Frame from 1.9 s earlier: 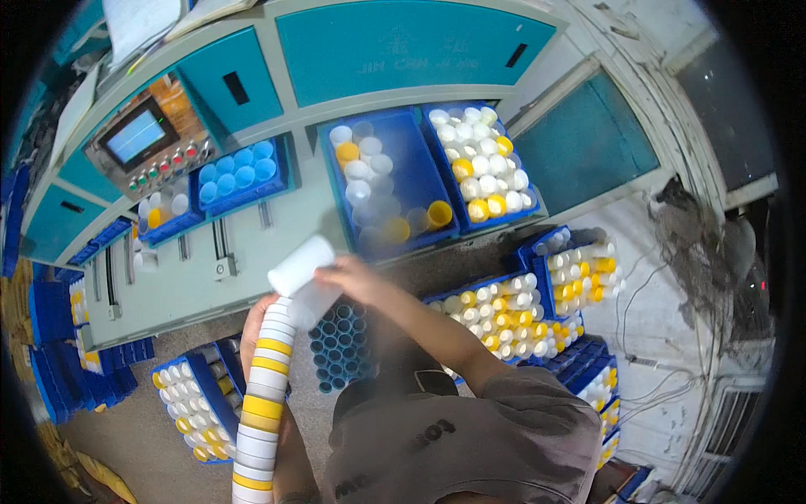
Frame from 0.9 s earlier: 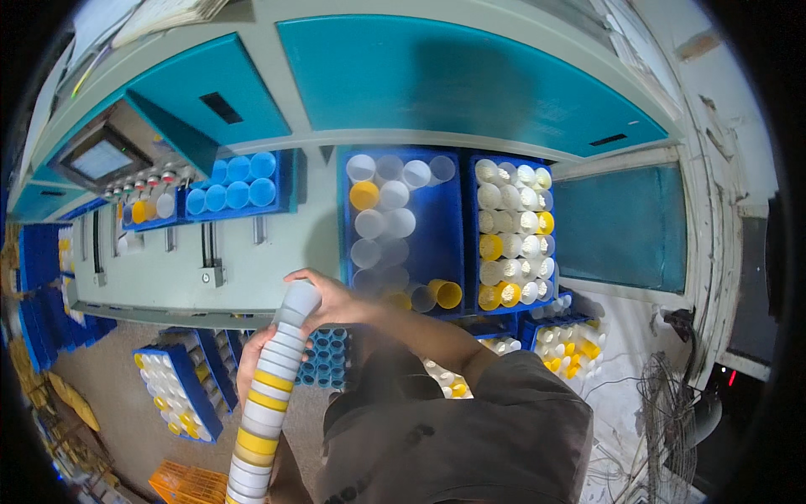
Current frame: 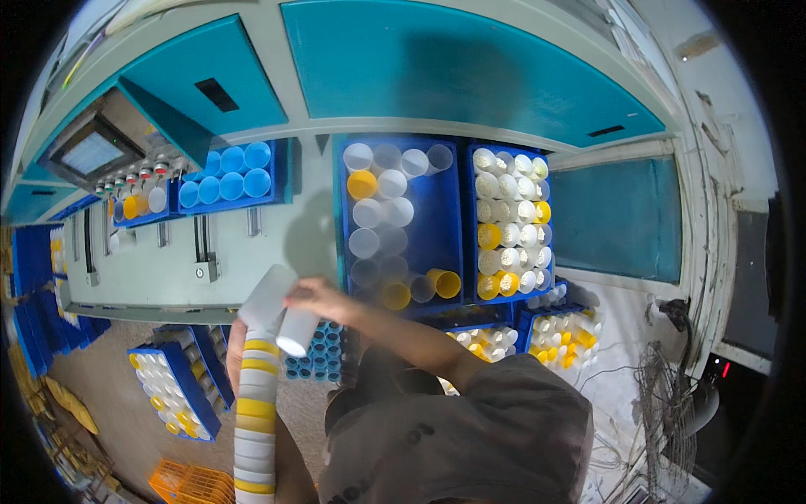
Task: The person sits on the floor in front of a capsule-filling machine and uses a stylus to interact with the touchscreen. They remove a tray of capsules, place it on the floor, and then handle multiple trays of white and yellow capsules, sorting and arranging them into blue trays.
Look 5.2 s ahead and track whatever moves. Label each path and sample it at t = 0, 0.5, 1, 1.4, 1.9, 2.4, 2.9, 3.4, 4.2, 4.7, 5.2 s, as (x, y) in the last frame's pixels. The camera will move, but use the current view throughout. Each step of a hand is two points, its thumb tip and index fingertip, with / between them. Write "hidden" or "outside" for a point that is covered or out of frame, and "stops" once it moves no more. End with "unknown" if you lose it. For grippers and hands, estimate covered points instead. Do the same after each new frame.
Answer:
long stack of white and yellow cups: (256, 413) (263, 409) (264, 393) (256, 389) (261, 427) (261, 430) (276, 413) (284, 416) (278, 435) (276, 433) (255, 413)
pair of empty white cups: (282, 312) (432, 183) stops
pair of empty white cups: hidden hidden (292, 316) (320, 300) (312, 342) (278, 322) (436, 226) (431, 219) stops
pair of empty white cups: hidden hidden hidden hidden hidden hidden hidden (307, 308) (322, 361) (318, 333) (291, 311)
left hand: (240, 314)/(252, 306) (281, 323)/(300, 328) (264, 320)/(292, 324) (256, 322)/(277, 326) (271, 328)/(275, 322) (256, 313)/(261, 308) (285, 314)/(306, 323) (289, 317)/(314, 322) (284, 328)/(297, 329) (285, 314)/(302, 322) (233, 309)/(250, 302)
right hand: (289, 298)/(293, 294) (422, 196)/(428, 189) (299, 343)/(279, 290) (308, 279)/(306, 258) (292, 322)/(299, 306) (293, 290)/(294, 287) (435, 236)/(440, 226) (321, 322)/(302, 285) (299, 340)/(304, 332) (308, 327)/(308, 312) (313, 282)/(310, 269)

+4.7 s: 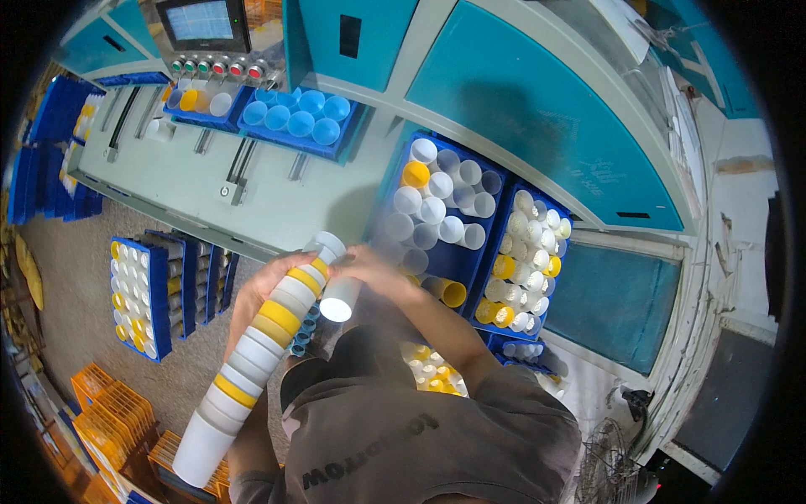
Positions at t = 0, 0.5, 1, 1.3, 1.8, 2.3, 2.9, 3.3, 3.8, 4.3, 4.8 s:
long stack of white and yellow cups: (248, 367) (238, 337) (247, 339) (264, 346) (253, 355) (239, 366) (246, 346) (268, 369) (262, 388) (234, 389) (246, 438)
pair of empty white cups: (336, 283) (319, 252) (465, 259) (459, 251) (460, 250) (460, 250) (460, 250) (460, 250) (460, 250) (460, 250) hidden
pair of empty cups, yellow and white: hidden hidden hidden hidden (330, 254) (306, 301) (393, 263) (466, 270) (450, 274) stops
left hand: (315, 252)/(324, 268) (267, 225)/(283, 228) (292, 242)/(312, 262) (313, 254)/(333, 273) (304, 266)/(318, 270) (294, 273)/(302, 260) (294, 247)/(303, 245) (326, 284)/(330, 283) (309, 304)/(315, 306) (277, 323)/(295, 328) (308, 445)/(308, 446)
right hand: (328, 274)/(328, 264) (350, 236)/(350, 225) (463, 273)/(466, 264) (443, 261)/(450, 243) (334, 268)/(341, 229) (302, 293)/(298, 286) (401, 274)/(403, 265) (464, 281)/(463, 277) (447, 284)/(452, 269) (395, 307)/(420, 278) (281, 454)/(297, 457)

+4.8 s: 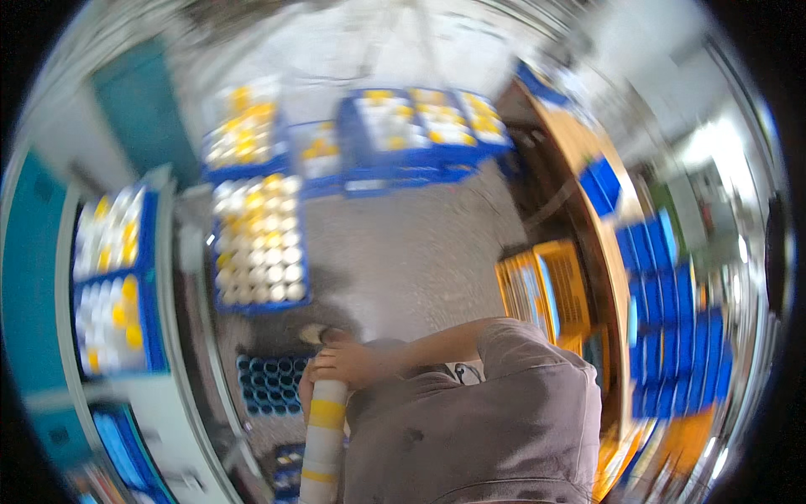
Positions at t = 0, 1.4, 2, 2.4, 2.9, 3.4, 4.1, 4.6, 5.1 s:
bunch of filled yellow cups: (133, 242) (133, 242) (133, 242) (133, 242) (135, 242) (131, 236) (257, 231) (260, 230) (285, 235)
bunch of filled white cups: (137, 203) (137, 203) (137, 203) (137, 203) (139, 205) (145, 184) (293, 186) stops
left hand: (311, 362)/(319, 358) (409, 371)/(406, 379) (320, 334)/(328, 338) (221, 286)/(224, 293) (133, 235)/(139, 247) (130, 238)/(131, 252) (257, 234)/(260, 245) (261, 234)/(266, 245) (288, 237)/(293, 246)
right hand: (341, 389)/(315, 378) (500, 252)/(498, 251) (407, 234)/(407, 231) (247, 200)/(249, 199) (141, 205)/(144, 198) (149, 177)/(152, 171) (301, 186)/(305, 182) stops

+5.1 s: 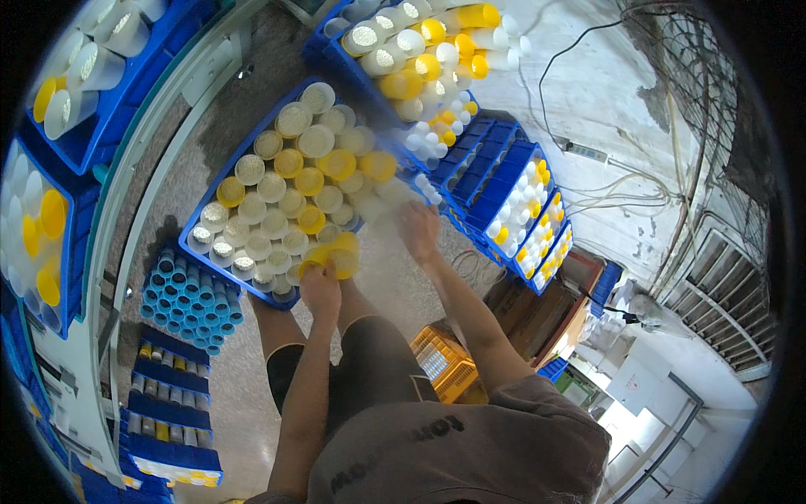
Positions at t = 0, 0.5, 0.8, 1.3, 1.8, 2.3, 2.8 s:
bunch of filled yellow cups: (330, 257) (331, 248) (328, 244) (335, 240) (337, 243) (336, 239) (338, 231)
left hand: (331, 261)/(325, 271) (331, 251)/(327, 266) (328, 249)/(324, 264) (336, 242)/(333, 256) (339, 247)/(337, 259) (337, 245)/(336, 258) (341, 235)/(335, 248)

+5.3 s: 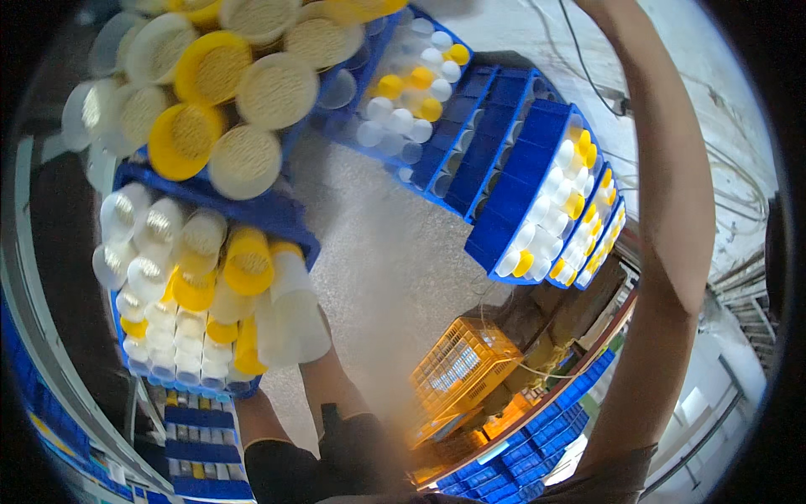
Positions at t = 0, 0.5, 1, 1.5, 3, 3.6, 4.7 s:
bunch of filled white and yellow cups: hidden (63, 354) (151, 314) (165, 298) (166, 284) stops
bunch of filled white cups: hidden (233, 415) (215, 322) (218, 318) (216, 341) stops
bunch of filled white cups: hidden hidden (135, 97) (135, 97) (132, 79) (133, 115) (144, 199)
bunch of mostly yellow filled cups: hidden hidden (196, 140) (196, 140) (204, 114) (196, 212) (220, 270)
right hand: outside (310, 462)/(264, 457) (229, 347)/(216, 331) (227, 347)/(220, 331) (260, 143)/(228, 118) (271, 259)/(216, 246) (252, 299)/(233, 285)

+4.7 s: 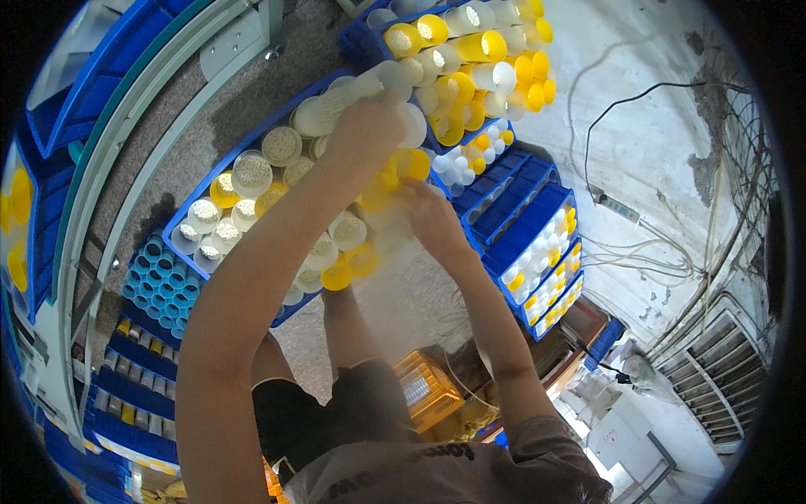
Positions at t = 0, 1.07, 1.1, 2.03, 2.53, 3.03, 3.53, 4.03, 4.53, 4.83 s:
bunch of filled white cups: (375, 103) (366, 94) (368, 94) hidden hidden hidden (341, 111) (341, 111) hidden hidden
bunch of mostly yellow filled cups: (397, 179) (389, 179) (389, 178) (365, 182) (365, 182) (365, 182) (365, 182) (365, 182) hidden hidden
bunch of filled white cups: hidden hidden hidden hidden hidden (78, 69) (285, 284) (295, 284) hidden hidden
bunch of filled white and yellow cups: hidden hidden hidden hidden hidden (108, 80) (168, 299) (244, 250) (288, 263) (276, 265)
left hand: (373, 129)/(381, 116) (371, 114)/(379, 104) (370, 113)/(378, 103) unknown

